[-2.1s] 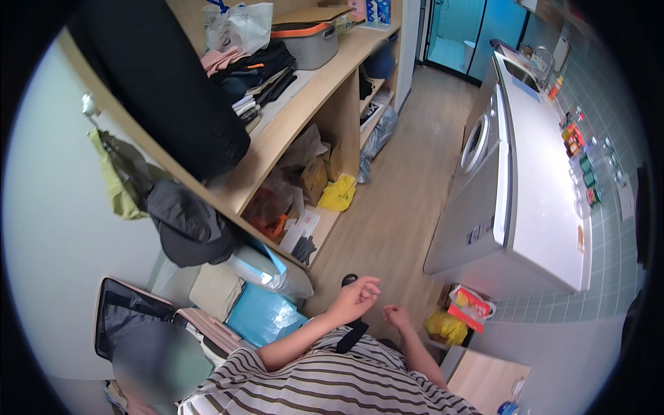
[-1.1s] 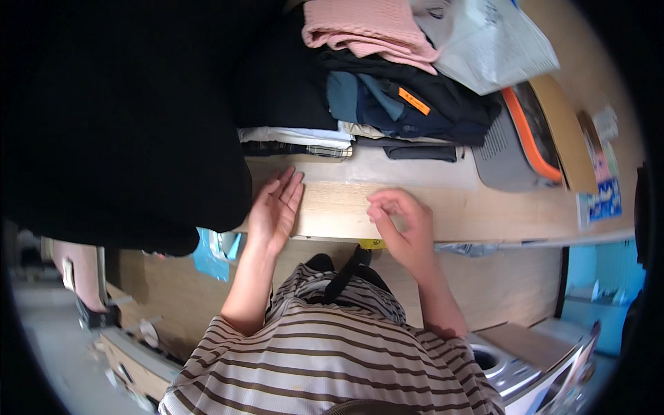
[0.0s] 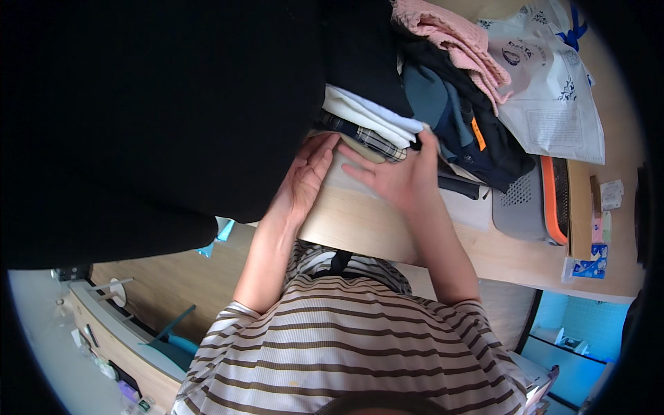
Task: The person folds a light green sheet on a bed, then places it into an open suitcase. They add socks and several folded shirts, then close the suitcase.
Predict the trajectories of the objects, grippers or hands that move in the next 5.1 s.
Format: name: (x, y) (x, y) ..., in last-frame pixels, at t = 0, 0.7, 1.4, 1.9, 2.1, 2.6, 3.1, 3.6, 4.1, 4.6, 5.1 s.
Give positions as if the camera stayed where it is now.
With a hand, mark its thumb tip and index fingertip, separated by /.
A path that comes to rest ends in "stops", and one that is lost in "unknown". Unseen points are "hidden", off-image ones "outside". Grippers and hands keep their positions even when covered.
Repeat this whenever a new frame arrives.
folded black and white shirts: (361, 64) (351, 55) (336, 116) (341, 128) (335, 157) (347, 221) (277, 345) (184, 334) (136, 312) (90, 267) (60, 232)
folded shirt stack with plaid top: (359, 138) (338, 137) (320, 206) hidden hidden hidden hidden hidden hidden (96, 321) (60, 259)
left hand: (294, 140)/(314, 132) (311, 169)/(308, 139) (291, 238)/(289, 237) (281, 252)/(279, 251) (278, 250)/(276, 249) (276, 258)/(276, 255) (235, 279)/(242, 269) (187, 316)/(192, 303) (146, 324)/(148, 313) (93, 292)/(93, 281) (63, 254)/(64, 244)
right hand: (421, 125)/(373, 123) (380, 114)/(377, 120) (390, 170)/(372, 190) (402, 140)/(390, 154) (412, 129)/(385, 139) (390, 216)/(372, 186) (366, 275)/(363, 240) (240, 299)/(236, 270) (154, 268)/(152, 261) (112, 202)/(112, 212) unknown

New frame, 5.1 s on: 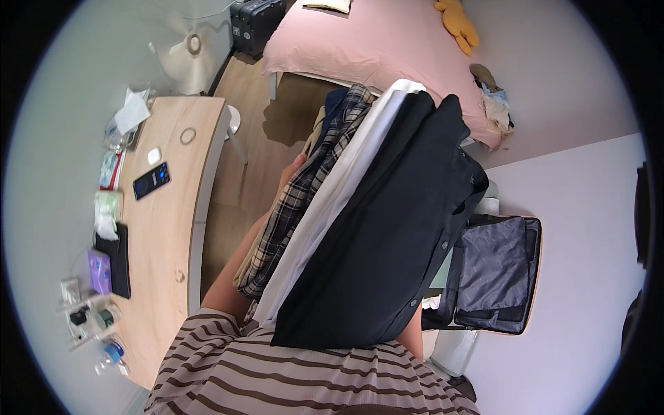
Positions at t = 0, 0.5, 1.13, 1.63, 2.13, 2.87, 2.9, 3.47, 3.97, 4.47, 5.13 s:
folded black and white shirts: (376, 228) (391, 91) (402, 62) (381, 72) (391, 62) (393, 62) (393, 63) (393, 67) (402, 65) (392, 69) (425, 67)
folded shirt stack with plaid top: (296, 192) (306, 90) (354, 63) (332, 76) (348, 91) stops
left hand: (295, 155)/(318, 157) (327, 53)/(337, 61) (376, 27)/(375, 39) (357, 45)/(356, 53) (378, 45)/(368, 37) (380, 49)/(371, 38) (381, 49)/(370, 39) (381, 44)/(369, 43) (390, 42)/(383, 37) (374, 51)/(361, 55) (421, 34)/(423, 38)

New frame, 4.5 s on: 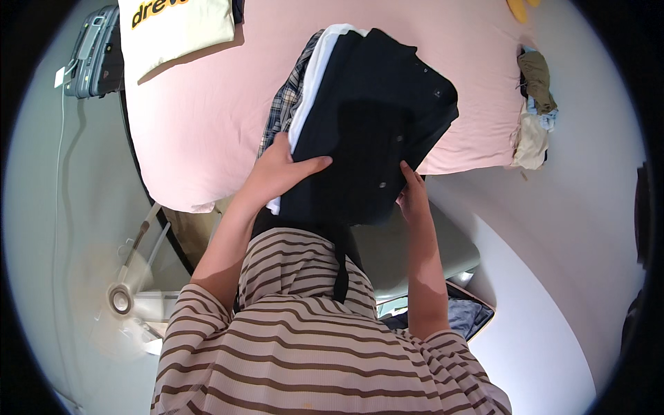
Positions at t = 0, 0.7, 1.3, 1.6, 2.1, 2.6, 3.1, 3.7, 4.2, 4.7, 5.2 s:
folded black and white shirts: (368, 124) (441, 144) (472, 116) hidden hidden hidden hidden hidden hidden hidden hidden
folded shirt stack with plaid top: (285, 102) (285, 102) (285, 102) (285, 102) (307, 120) (317, 139) (338, 191) (346, 218) (363, 211) (349, 175) (374, 222)
left hand: (320, 160)/(295, 147) (444, 188)/(450, 139) (466, 63)/(461, 56) (314, 52)/(279, 34) (298, 122)/(282, 111) (329, 104)/(314, 100) (405, 168)/(399, 155) (373, 169)/(375, 166) (340, 186)/(344, 154) (342, 155)/(331, 144) (318, 243)/(314, 236)
right hand: (404, 163)/(394, 164) (453, 206)/(445, 185) (468, 142)/(464, 142) (445, 172)/(437, 165) (401, 165)/(381, 157) (383, 249)/(377, 222) (343, 277)/(345, 263) (352, 290)/(360, 288) (370, 273)/(374, 269) (385, 240)/(381, 231) (420, 287)/(434, 277)

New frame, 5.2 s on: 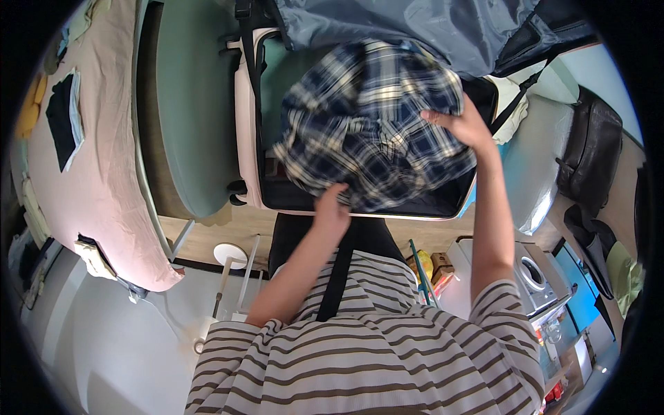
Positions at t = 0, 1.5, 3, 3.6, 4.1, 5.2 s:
folded shirt stack with plaid top: (373, 124) (358, 127) (349, 110) (345, 114) (351, 107) (359, 111)
left hand: (342, 188)/(337, 188) (314, 95)/(304, 101) (345, 104)/(314, 69) (349, 89)/(318, 65) (352, 101)/(341, 68) (327, 77)/(299, 55)
right hand: (424, 115)/(427, 93) (406, 129)/(411, 131) (385, 81)/(362, 90) (383, 79)/(362, 88) (381, 97)/(397, 83) (341, 145)/(359, 101)

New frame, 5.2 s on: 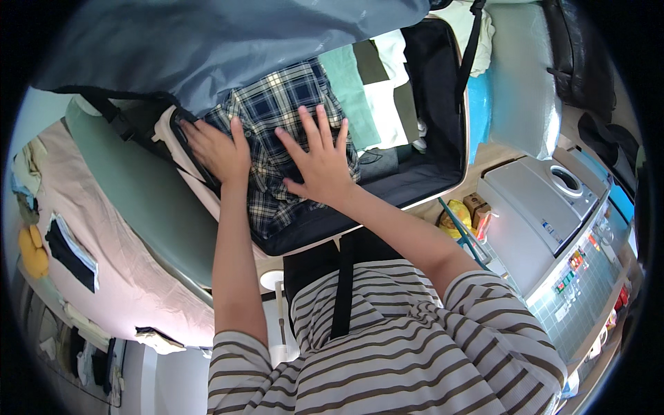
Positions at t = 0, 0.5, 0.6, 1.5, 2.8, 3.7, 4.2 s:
folded black and white shirts: (72, 254) (72, 254) (72, 254) (72, 254) (72, 254) (76, 243) (96, 292)
left hand: (239, 118)/(198, 116) (238, 106)/(193, 106) (269, 120)/(228, 102) (300, 204)/(301, 192) (140, 259)/(148, 250) (88, 221)/(101, 213) (124, 289)/(128, 278)
right hand: (291, 180)/(280, 130) (297, 181)/(286, 133) (295, 164)/(287, 119) (362, 135)/(359, 109) (318, 176)/(325, 142) (173, 236)/(168, 204) (136, 240)/(126, 220)

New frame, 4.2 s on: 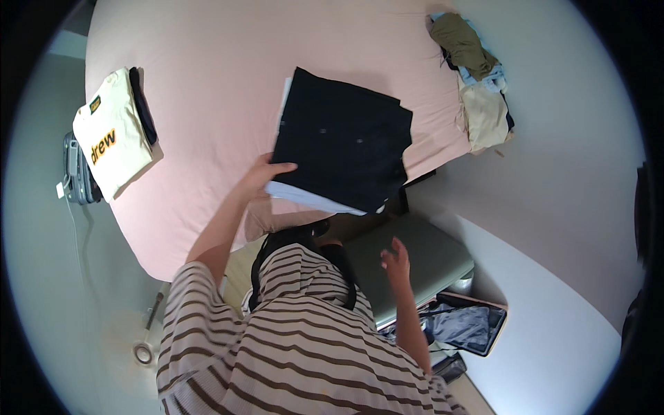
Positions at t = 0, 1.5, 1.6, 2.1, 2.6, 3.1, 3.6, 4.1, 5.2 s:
folded black and white shirts: (340, 140) (319, 161) (327, 169) (442, 312) (394, 388) (396, 382) (406, 364) (404, 338) (401, 335)
left hand: (294, 165)/(291, 158) (253, 154)/(252, 150) (256, 160)/(254, 150) (426, 216)/(426, 233) (412, 356)/(401, 348) (402, 354)/(391, 349) (406, 335)/(395, 332) (407, 316)/(397, 312) (412, 338)/(414, 334)
right hand: (383, 253)/(394, 238) (349, 185)/(349, 167) (356, 194)/(352, 177) (410, 335)/(411, 314) (362, 395)/(362, 378) (367, 393)/(361, 386) (387, 378)/(382, 373) (386, 352)/(381, 348) (380, 347)/(371, 344)

